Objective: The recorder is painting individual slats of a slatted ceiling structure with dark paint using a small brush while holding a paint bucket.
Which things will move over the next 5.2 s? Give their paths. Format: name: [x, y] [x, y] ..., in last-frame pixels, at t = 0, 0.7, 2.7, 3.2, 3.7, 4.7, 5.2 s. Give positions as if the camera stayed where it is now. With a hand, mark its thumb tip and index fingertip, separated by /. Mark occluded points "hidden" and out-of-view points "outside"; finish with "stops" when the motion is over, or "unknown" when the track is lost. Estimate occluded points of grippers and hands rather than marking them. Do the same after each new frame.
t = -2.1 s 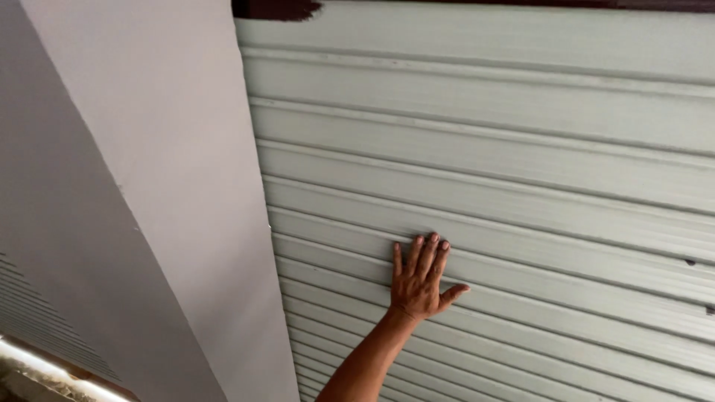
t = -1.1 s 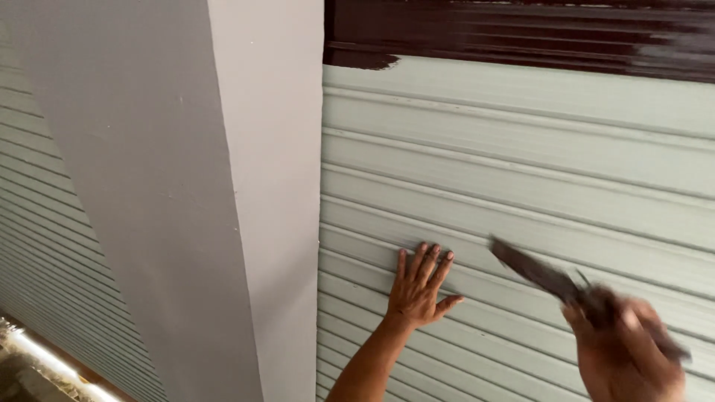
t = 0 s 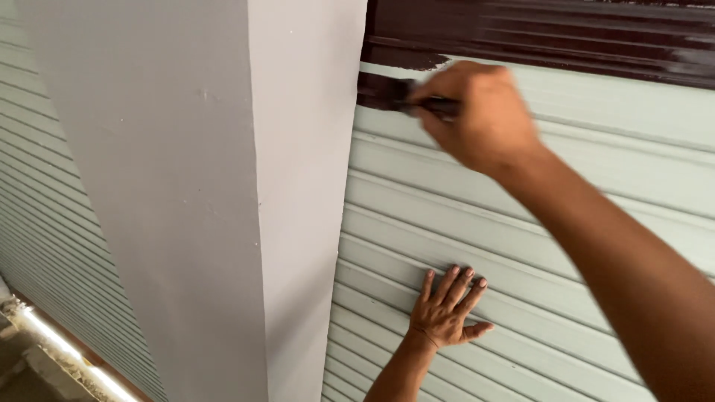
small paint-covered brush: [419, 100] [432, 95] hidden hidden hidden hidden outside
left hand: [492, 326]/[483, 279] [484, 306]/[471, 258] [476, 301]/[462, 263] [480, 302]/[465, 264] [479, 303]/[464, 266] [477, 313]/[464, 277] [477, 313]/[464, 275]
right hand: [419, 114]/[414, 98] [436, 107]/[431, 92] unknown

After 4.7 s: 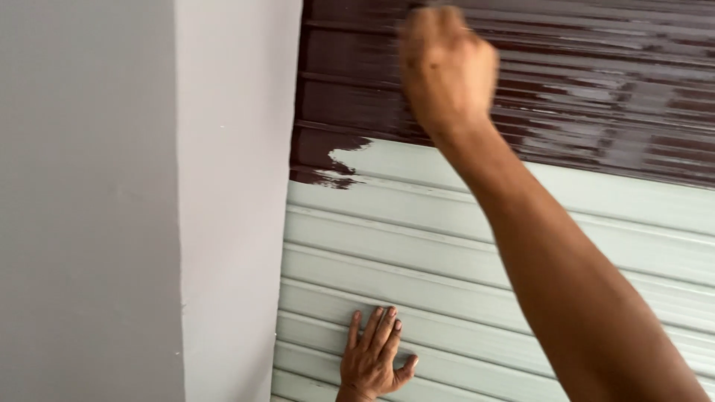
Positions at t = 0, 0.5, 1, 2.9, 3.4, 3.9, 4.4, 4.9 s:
small paint-covered brush: hidden [651, 58] [648, 58] hidden hidden outside [334, 207] [354, 204]
left hand: [414, 355]/[399, 321] [414, 354]/[398, 319] [416, 355]/[400, 322] [404, 351]/[392, 315] [405, 343]/[394, 310] stops
right hand: [419, 21]/[432, 37] [651, 53]/[635, 76] [653, 55]/[644, 68] outside unknown

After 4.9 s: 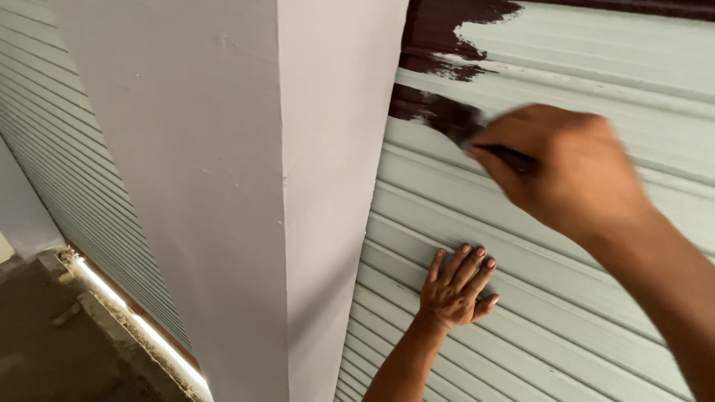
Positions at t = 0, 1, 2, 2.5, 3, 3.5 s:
small paint-covered brush: [475, 136] [501, 133] [467, 98] [496, 88] [502, 32] hidden
left hand: [495, 296]/[492, 259] [494, 293]/[490, 259] [498, 295]/[494, 260] [498, 293]/[495, 258] [497, 290]/[495, 255] [487, 283]/[480, 251]
right hand: [472, 157]/[479, 142] [498, 145]/[507, 119] [486, 126]/[473, 125] [508, 107]/[490, 110] [516, 63]/[499, 56] unknown

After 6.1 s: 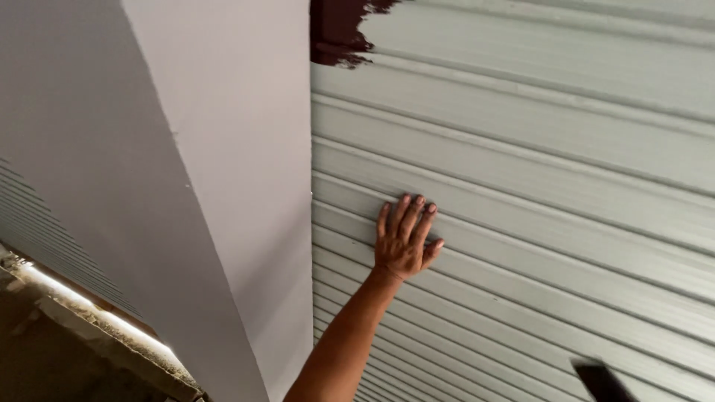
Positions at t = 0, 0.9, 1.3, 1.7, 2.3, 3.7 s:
small paint-covered brush: hidden [317, 110] [351, 117] [325, 98] [356, 140] [491, 217]

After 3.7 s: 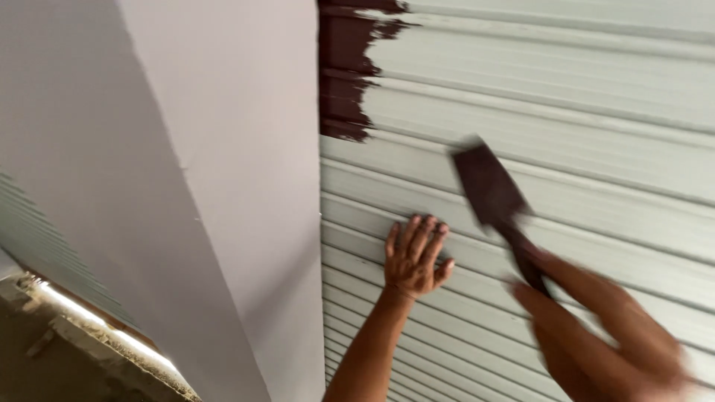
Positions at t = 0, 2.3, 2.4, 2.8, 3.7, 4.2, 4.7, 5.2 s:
small paint-covered brush: [512, 232] hidden hidden [357, 188] [364, 172] [354, 157] [338, 161] [363, 213]
left hand: [453, 262]/[445, 227] [447, 282]/[434, 248] [448, 282]/[435, 248] [452, 274]/[434, 238] [448, 284]/[436, 249] [452, 286]/[439, 249] [449, 282]/[439, 246] [446, 269]/[432, 237]

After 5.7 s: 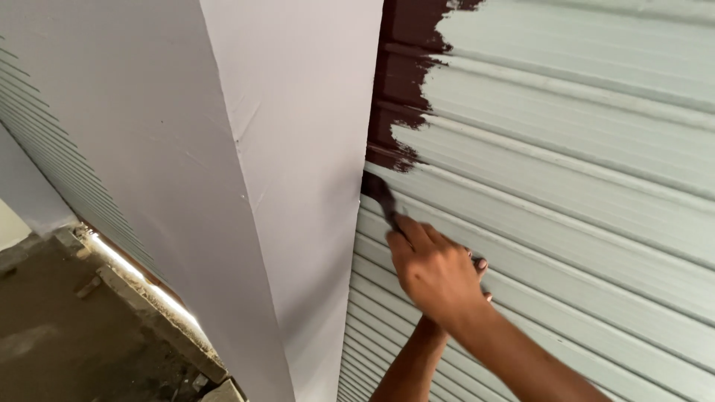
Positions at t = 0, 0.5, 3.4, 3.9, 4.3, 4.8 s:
small paint-covered brush: [391, 214] [395, 208] hidden [400, 275] [393, 266] [393, 255]
left hand: [485, 290]/[481, 264] [490, 307]/[474, 272] [488, 308]/[479, 273] [491, 304]/[482, 270] [488, 308]/[485, 274] [487, 312]/[469, 275]
right hand: [406, 248]/[402, 239] [408, 232]/[400, 222] unknown

